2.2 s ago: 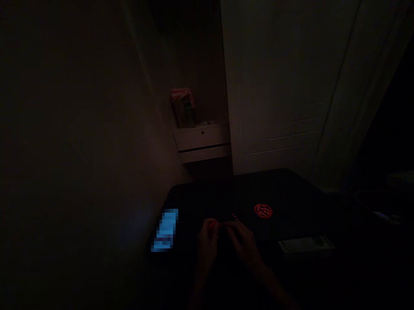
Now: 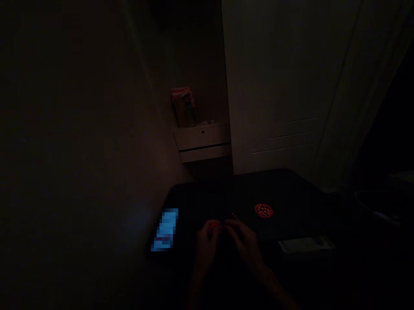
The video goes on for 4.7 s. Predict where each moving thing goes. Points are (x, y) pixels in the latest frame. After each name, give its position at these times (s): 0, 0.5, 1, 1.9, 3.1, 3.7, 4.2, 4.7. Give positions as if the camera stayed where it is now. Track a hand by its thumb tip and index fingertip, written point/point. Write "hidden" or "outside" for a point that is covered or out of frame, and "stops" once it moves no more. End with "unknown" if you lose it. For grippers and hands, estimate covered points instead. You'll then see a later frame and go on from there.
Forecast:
right hand: (229, 228)/(225, 224) (231, 226)/(228, 225) (232, 226)/(226, 223) (228, 228)/(224, 226) (227, 230)/(224, 231) stops

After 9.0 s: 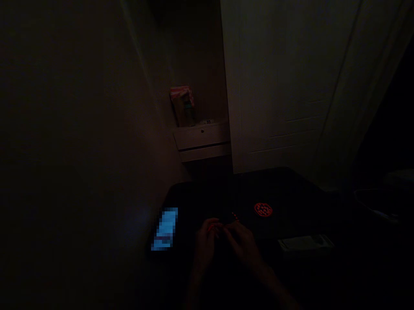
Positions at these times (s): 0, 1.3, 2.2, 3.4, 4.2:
right hand: (226, 230)/(223, 232) (226, 231)/(223, 232) (226, 229)/(226, 233) (232, 210)/(231, 211) (231, 215)/(227, 213)

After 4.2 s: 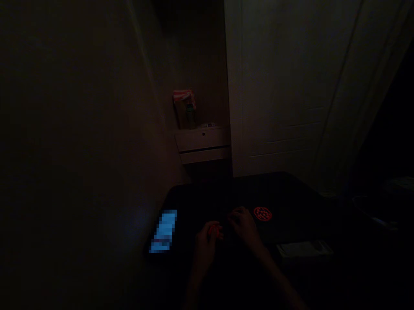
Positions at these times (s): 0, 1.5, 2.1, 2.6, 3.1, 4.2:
right hand: (230, 218)/(227, 217) (237, 219)/(227, 217) (236, 220)/(227, 216) (236, 217)/(228, 213) (231, 217)/(226, 214) (225, 228)/(225, 230)

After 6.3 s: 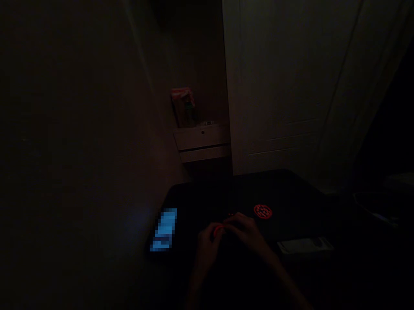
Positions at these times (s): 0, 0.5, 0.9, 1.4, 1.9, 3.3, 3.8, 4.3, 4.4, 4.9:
right hand: (226, 224)/(223, 224) (226, 226)/(224, 226) (225, 228)/(223, 228) (226, 230)/(225, 231) (227, 229)/(225, 229) (229, 219)/(228, 222) (229, 218)/(230, 220) stops

